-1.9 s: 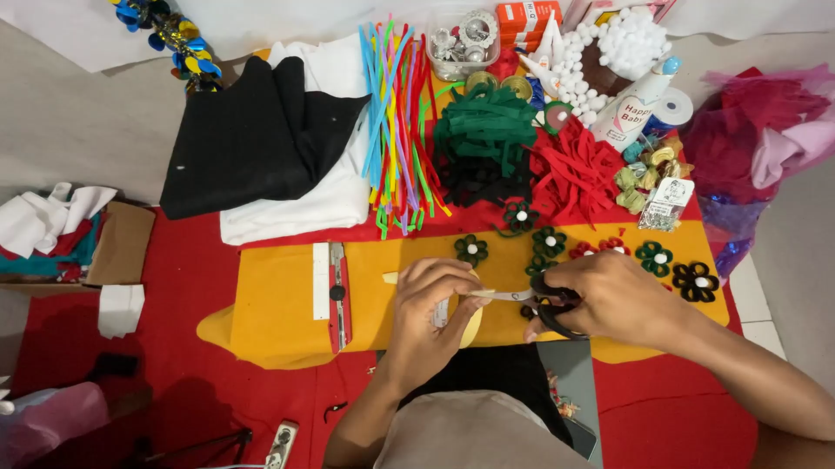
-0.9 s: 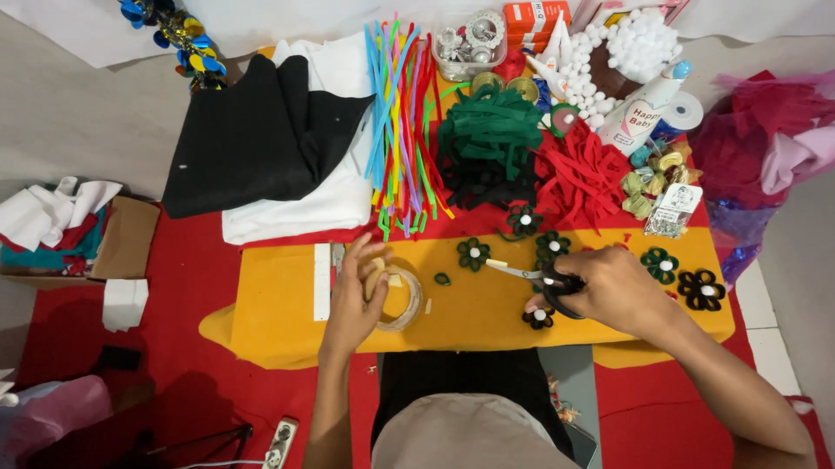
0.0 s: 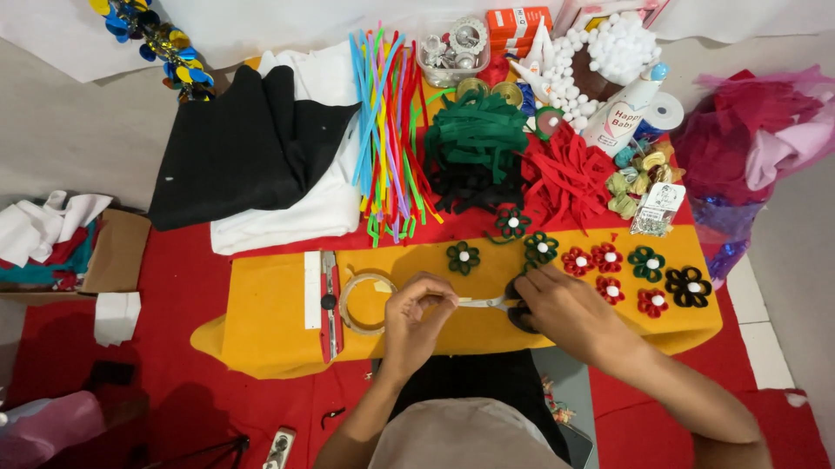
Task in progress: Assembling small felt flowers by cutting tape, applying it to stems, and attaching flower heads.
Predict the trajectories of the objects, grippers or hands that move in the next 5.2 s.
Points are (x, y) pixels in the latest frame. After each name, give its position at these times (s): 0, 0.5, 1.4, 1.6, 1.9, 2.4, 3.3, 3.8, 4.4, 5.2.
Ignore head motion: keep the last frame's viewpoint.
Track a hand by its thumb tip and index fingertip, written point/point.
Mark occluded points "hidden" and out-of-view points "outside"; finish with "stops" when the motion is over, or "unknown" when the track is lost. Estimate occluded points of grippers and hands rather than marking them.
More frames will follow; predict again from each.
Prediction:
black-handled scissors: (506, 304) (460, 325) (467, 318) stops
small piece of tape: (461, 300) (435, 273) (435, 267) (444, 268) (445, 270) (449, 271) (449, 274) (452, 275) (430, 242) (426, 235)
left hand: (459, 298)/(460, 299) (421, 276)/(427, 277) (432, 295)/(432, 273) (440, 296)/(440, 275) (440, 298)/(441, 280) (443, 298)/(445, 279) (444, 300)/(445, 282) (448, 302)/(450, 283) (445, 287)/(431, 250) (443, 284)/(428, 243)
right hand: (523, 317)/(525, 294) (487, 322)/(468, 302) (526, 109)/(523, 100) (529, 120)/(519, 116) (521, 115)/(511, 111) (457, 117)/(452, 113) (488, 112)/(484, 104) (501, 75)/(499, 75) (532, 81)/(530, 73) (460, 103)/(451, 82)

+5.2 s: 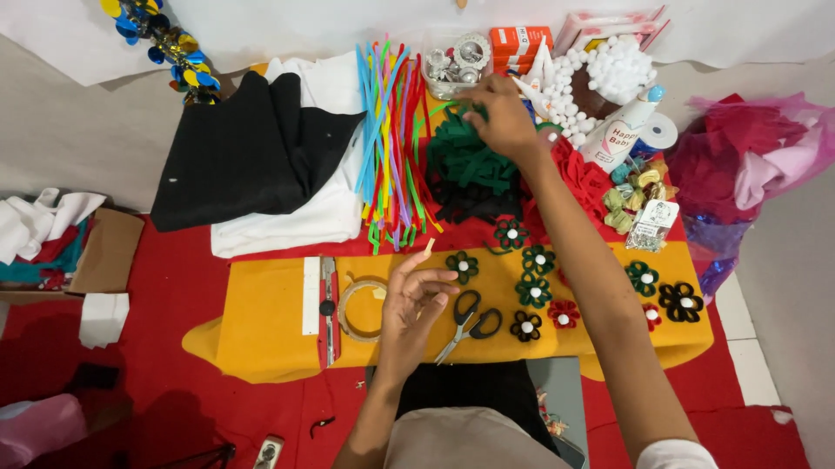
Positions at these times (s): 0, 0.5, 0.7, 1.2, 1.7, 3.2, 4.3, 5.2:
small piece of tape: (429, 245) (439, 232) (427, 193) (403, 221) (450, 248) (488, 264) (500, 261) hidden
green felt strip: hidden hidden hidden (494, 267) (496, 317) (504, 325) (479, 290) (476, 288)
left hand: (444, 294)/(431, 253) (454, 284)/(438, 241) (460, 253)/(429, 202) (466, 275)/(398, 225) (488, 306)/(444, 250) (496, 315)/(478, 269) (482, 300)/(474, 274) (488, 292)/(481, 282)
right hand: (462, 117)/(454, 96) (492, 105)/(493, 100) (518, 105)/(516, 104) (526, 268)/(526, 264) (507, 300)/(506, 299) (485, 258)/(490, 257) (485, 303)/(509, 257) (487, 290)/(496, 293)

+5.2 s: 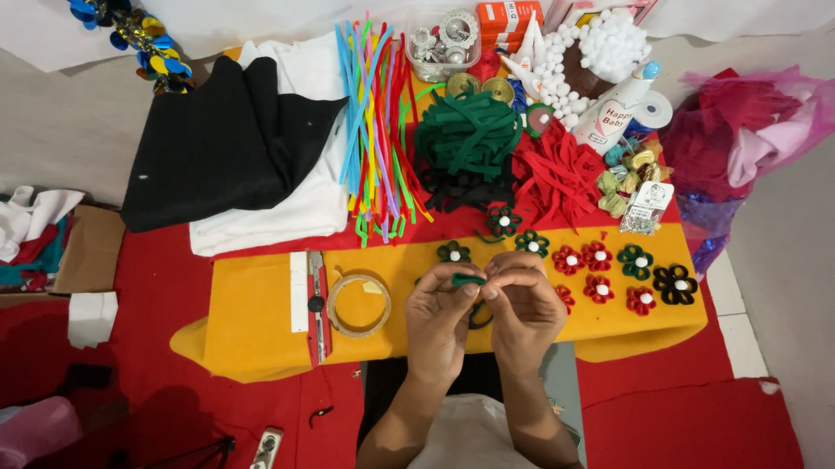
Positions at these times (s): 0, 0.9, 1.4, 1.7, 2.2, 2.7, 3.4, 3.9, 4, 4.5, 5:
green felt strip: (468, 279) (470, 286) (472, 306) (471, 306) (473, 299) (492, 282) (467, 303) (461, 298) (456, 289) (457, 279) (453, 289)
left hand: (481, 283)/(474, 273) (487, 289)/(477, 282) (493, 305)/(483, 303) (491, 306)/(482, 302) (490, 310)/(485, 291) (471, 326)/(484, 273) (464, 304)/(468, 292) (456, 295)/(460, 287) (442, 290)/(445, 266) (450, 286)/(450, 266) (442, 291)/(419, 234)
right hand: (480, 281)/(489, 284) (492, 282)/(495, 285) (493, 293)/(498, 288) (489, 297)/(489, 292) (486, 292)/(490, 292) (502, 283)/(502, 279) (487, 293)/(472, 292) (469, 290)/(466, 285) (469, 285)/(468, 278) (467, 276)/(469, 276) (452, 289)/(448, 275)

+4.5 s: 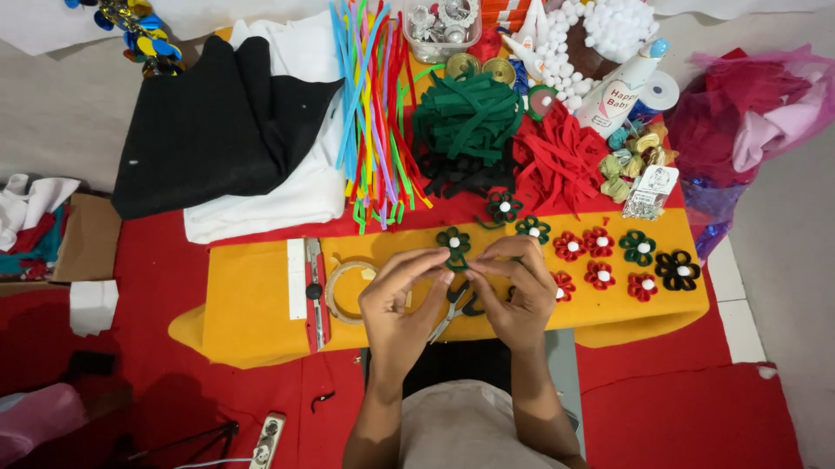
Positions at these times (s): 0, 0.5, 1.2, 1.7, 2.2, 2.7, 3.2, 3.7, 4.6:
green felt strip: (457, 266) (452, 276) (445, 277) (438, 254) (421, 252) stops
left hand: (449, 273)/(449, 252) (441, 278)/(417, 220) (431, 275)/(433, 231) (401, 264)/(415, 256) (408, 269)/(407, 240) (410, 264)/(414, 245) (412, 263)/(414, 244) (412, 264)/(415, 242) (437, 295)/(415, 247)
right hand: (467, 262)/(469, 262) (452, 276)/(447, 262) (445, 275)/(438, 265) (442, 253)/(438, 246) (424, 250)/(423, 244) (428, 242)/(423, 238) (430, 259)/(427, 245) (430, 257)/(425, 243) (478, 267)/(468, 259)

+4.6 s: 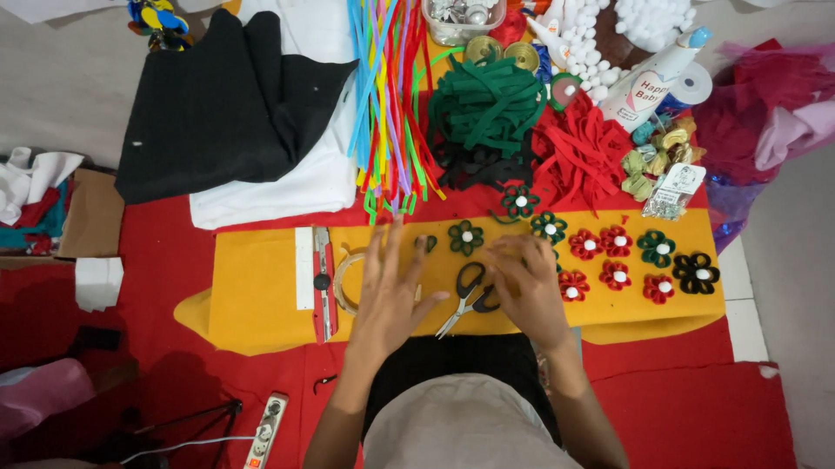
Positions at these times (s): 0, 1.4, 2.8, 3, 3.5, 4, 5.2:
black-handled scissors: (466, 301) (466, 301) (466, 301) (466, 301) (466, 301) (466, 301) (528, 296)
green felt strip: hidden (485, 63) (477, 210) (478, 204) (487, 240) (440, 227) (482, 272)
left hand: (448, 290)/(427, 240) (405, 307)/(374, 257) (458, 222)/(473, 207) (472, 229)/(476, 207) (482, 256)/(494, 236) (445, 240)/(448, 230) (471, 294)/(472, 275)
right hand: (492, 263)/(481, 255) (460, 75)/(467, 71) (499, 224)/(484, 218) (487, 229)/(480, 228) (484, 229)/(489, 227) (496, 284)/(477, 279) (587, 323)/(522, 333)

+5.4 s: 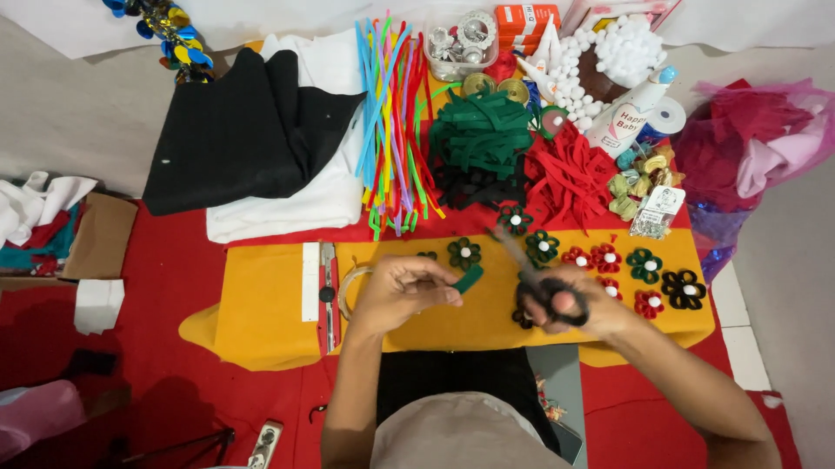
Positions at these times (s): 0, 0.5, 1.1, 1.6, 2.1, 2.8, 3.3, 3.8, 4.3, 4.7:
black-handled scissors: (532, 276) (467, 322) (466, 313) stops
green felt strip: (467, 278) (451, 244) (479, 231) (496, 215) (498, 258) (489, 285) (485, 283) (486, 280) (488, 269) (493, 299)
left hand: (459, 298)/(458, 282) (446, 262)/(440, 245) (466, 245)/(465, 233) (453, 212)/(453, 199) (480, 254)/(483, 242) (488, 274)/(494, 261) (479, 276)/(493, 259) (472, 287)/(470, 271) (466, 267)/(462, 263) (477, 281)/(480, 280)
right hand: (566, 298)/(534, 320) (483, 326)/(483, 315) (486, 231)/(493, 212) (512, 204)/(519, 195) (515, 246)/(518, 238) (497, 272)/(508, 257) (495, 269)/(509, 257) (504, 259)/(495, 252) (519, 261)/(511, 264) (505, 279)/(503, 279)

